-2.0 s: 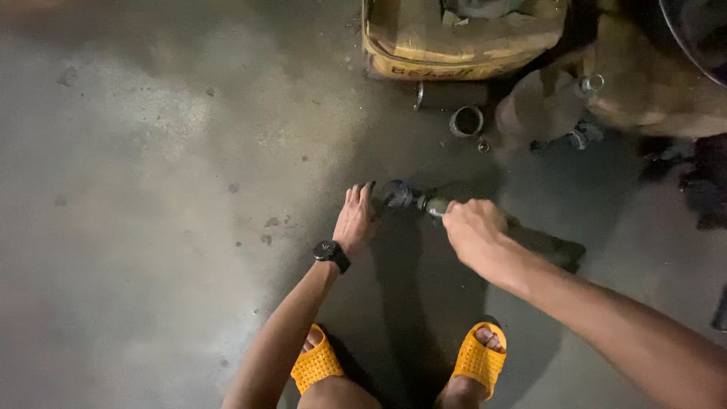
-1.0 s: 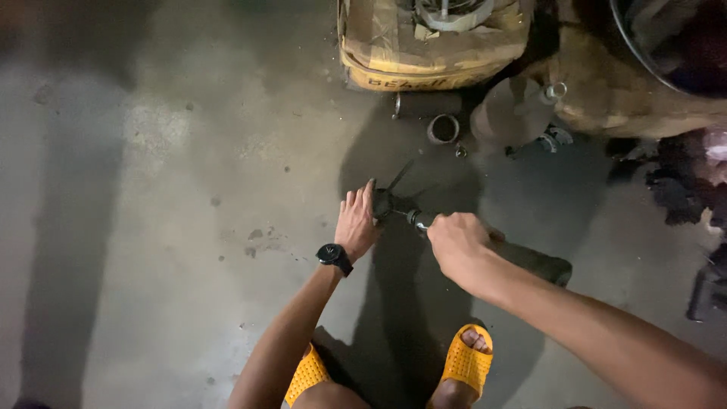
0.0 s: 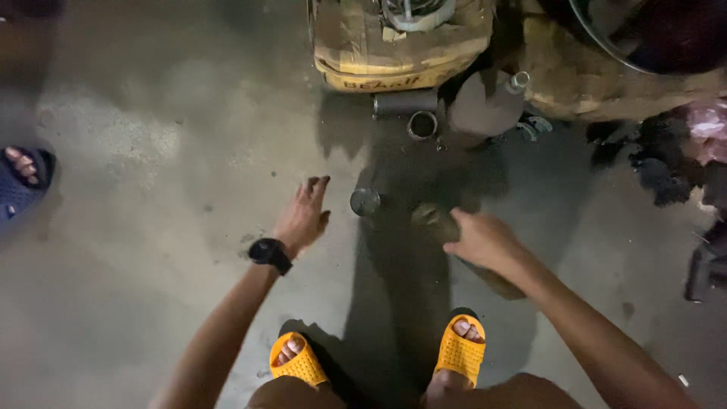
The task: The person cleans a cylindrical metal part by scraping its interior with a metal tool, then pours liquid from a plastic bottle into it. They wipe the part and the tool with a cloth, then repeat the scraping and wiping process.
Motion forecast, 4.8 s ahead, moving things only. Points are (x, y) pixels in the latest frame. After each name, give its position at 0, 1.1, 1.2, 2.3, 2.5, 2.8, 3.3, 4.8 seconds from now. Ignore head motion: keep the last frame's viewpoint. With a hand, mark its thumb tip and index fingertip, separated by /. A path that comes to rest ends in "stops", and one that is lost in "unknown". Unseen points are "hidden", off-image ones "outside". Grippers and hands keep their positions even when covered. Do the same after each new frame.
cylindrical metal cup: (365, 202) (358, 210) (361, 210) (376, 220) (368, 222) (365, 222) (365, 223) (331, 229)
dark plastic bottle: (477, 252) (495, 169) stops
flat metal scraper: hidden hidden hidden hidden hidden (386, 212) (381, 212) (316, 225)
left hand: (326, 214)/(327, 178) (367, 239)/(343, 198) (371, 238)/(347, 197) (346, 191)/(384, 197) (343, 193)/(381, 199) (344, 194)/(368, 198) (344, 196)/(365, 191) (309, 201)/(342, 197)
right hand: (456, 248)/(459, 213) (385, 197)/(369, 182) (375, 190)/(365, 177) (444, 232)/(404, 197) (443, 243)/(401, 213) (437, 236)/(401, 214) (415, 237)/(400, 215) (334, 224)/(347, 217)

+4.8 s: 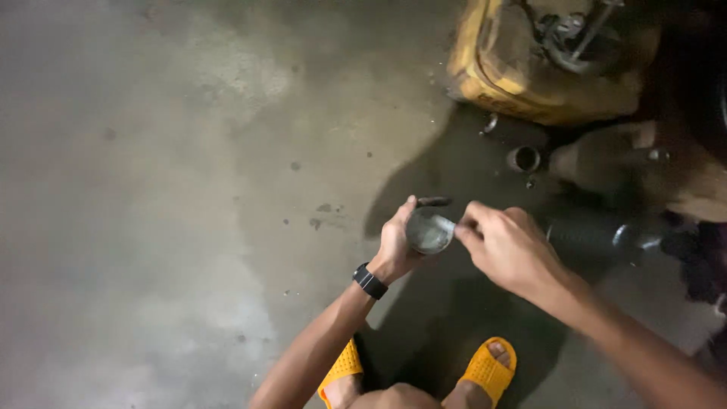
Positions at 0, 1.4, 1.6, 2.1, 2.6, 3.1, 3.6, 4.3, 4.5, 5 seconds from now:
cylindrical metal cup: (428, 231) (412, 217) (405, 215) (406, 218) (405, 223) (411, 224) (423, 244) (428, 228) (428, 217) (418, 215)
flat metal scraper: (449, 226) (440, 218) (437, 223) (432, 230) (432, 232) (436, 237) (441, 228) (448, 215) (457, 220) (453, 214)
left hand: (409, 195)/(441, 201) (391, 188)/(424, 186) (382, 186)/(408, 185) (386, 188)/(414, 183) (385, 191)/(416, 186) (388, 195)/(416, 199) (419, 216)/(434, 225) (416, 198)/(428, 213) (409, 188)/(423, 209) (387, 182)/(419, 195)
right hand: (456, 230)/(467, 228) (449, 220)/(457, 221) (449, 225)/(456, 227) (444, 233)/(448, 234) (442, 234)/(450, 236) (441, 245)/(450, 248) (463, 239)/(464, 228) (482, 227)/(476, 209) (469, 229)/(478, 230) (476, 229)/(483, 225)

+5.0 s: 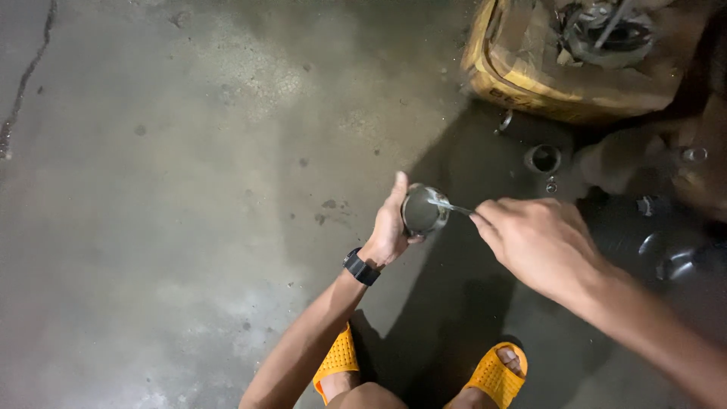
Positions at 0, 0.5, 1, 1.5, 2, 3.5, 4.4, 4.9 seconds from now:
cylindrical metal cup: (425, 210) (434, 220) (437, 223) (437, 224) (429, 212) (423, 208) (413, 210) (414, 213)
flat metal scraper: (454, 208) (454, 210) (453, 205) (453, 208) (455, 216) (443, 203) (425, 219) (430, 221)
left hand: (394, 176)/(426, 190) (420, 188)/(427, 207) (427, 190)/(436, 207) (425, 192)/(441, 201) (414, 188)/(423, 202) (399, 178)/(425, 183) (396, 184)/(422, 187) (397, 185)/(424, 190)
right hand: (477, 223)/(485, 219) (485, 225)/(476, 206) (489, 215)/(481, 203) (491, 216)/(485, 210) (470, 226)/(480, 226) (455, 208)/(466, 212) (433, 222)/(443, 229) (436, 220)/(447, 231)

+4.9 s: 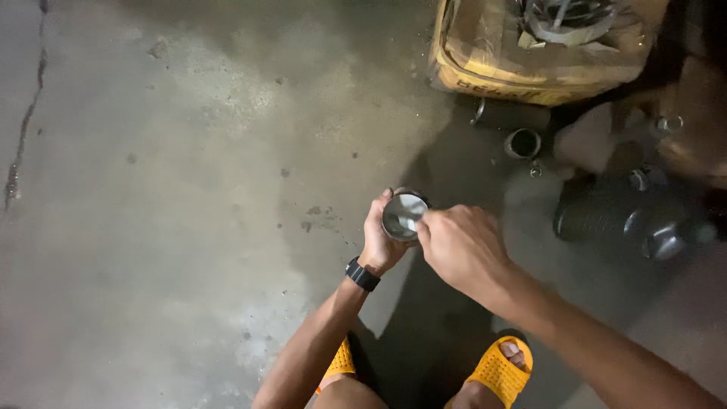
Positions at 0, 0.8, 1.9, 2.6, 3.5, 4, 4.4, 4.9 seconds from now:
flat metal scraper: (412, 225) (426, 211) (408, 235) (410, 222) (414, 223) (414, 226) (408, 227) (417, 227)
left hand: (384, 191)/(412, 193) (395, 198)/(415, 209) (383, 201)/(409, 198) (382, 204)/(407, 199) (379, 196)/(405, 196) (381, 196)/(404, 192) (382, 198)/(407, 195) (387, 202)/(414, 201)
right hand: (418, 224)/(432, 234) (447, 220)/(449, 219) (413, 234)/(424, 237) (416, 225)/(429, 230) (425, 226)/(437, 231) (425, 232)/(438, 238) (418, 230)/(432, 237) (421, 226)/(438, 235)

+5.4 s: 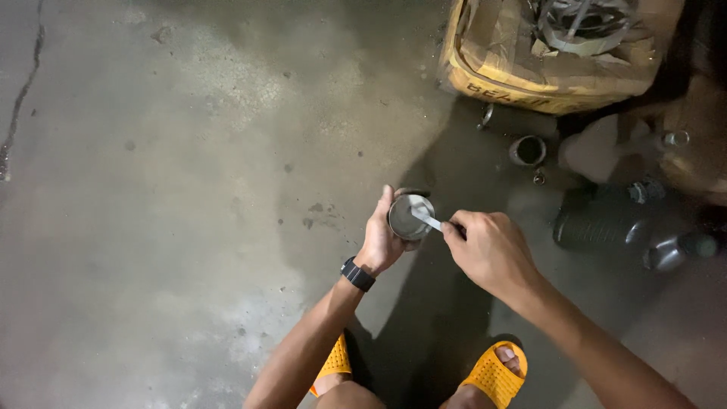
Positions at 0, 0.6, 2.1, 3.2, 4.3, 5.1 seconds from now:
left hand: (382, 190)/(417, 194) (389, 191)/(420, 190) (403, 186)/(419, 186) (394, 195)/(399, 179) (402, 196)/(429, 180) (398, 189)/(424, 185)
right hand: (444, 225)/(456, 233) (434, 230)/(445, 230) (457, 219)/(466, 220) (446, 230)/(453, 231) (446, 215)/(459, 221) (443, 237)/(456, 244)

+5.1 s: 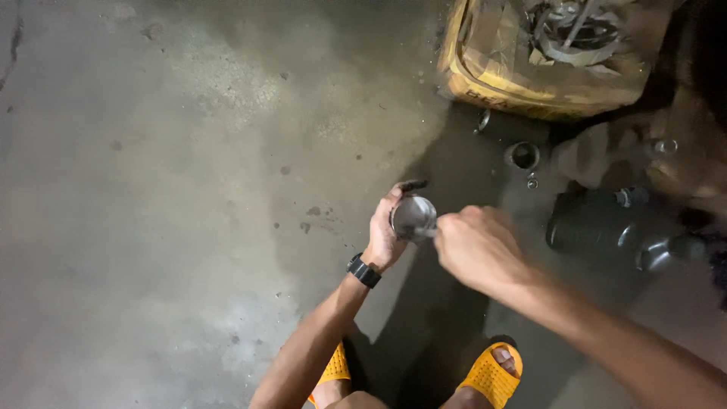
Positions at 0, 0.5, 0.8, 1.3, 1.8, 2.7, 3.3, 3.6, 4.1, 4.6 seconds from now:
cylindrical metal cup: (413, 218) (412, 219) (412, 220) (416, 224) (417, 228) (411, 214) (397, 203) (367, 198) outside (373, 149)
flat metal scraper: (427, 232) (421, 229) (422, 202) (433, 205) (439, 207) (430, 201) (425, 202) (422, 200) (432, 247) (451, 209)
left hand: (394, 190)/(418, 186) (391, 191)/(416, 187) (401, 189)/(420, 198) (407, 198)/(420, 207) (408, 197)/(426, 200) (394, 189)/(420, 175) (374, 179)/(406, 182) (341, 196)/(357, 185) outside (382, 168)/(350, 111)
right hand: (440, 236)/(452, 243) (431, 229)/(442, 234) (444, 222)/(445, 213) (457, 217)/(462, 214) (466, 219)/(468, 215) (444, 206)/(452, 218) (440, 209)/(450, 212) (438, 218)/(434, 214) (442, 260)/(440, 265) (463, 234)/(463, 226)

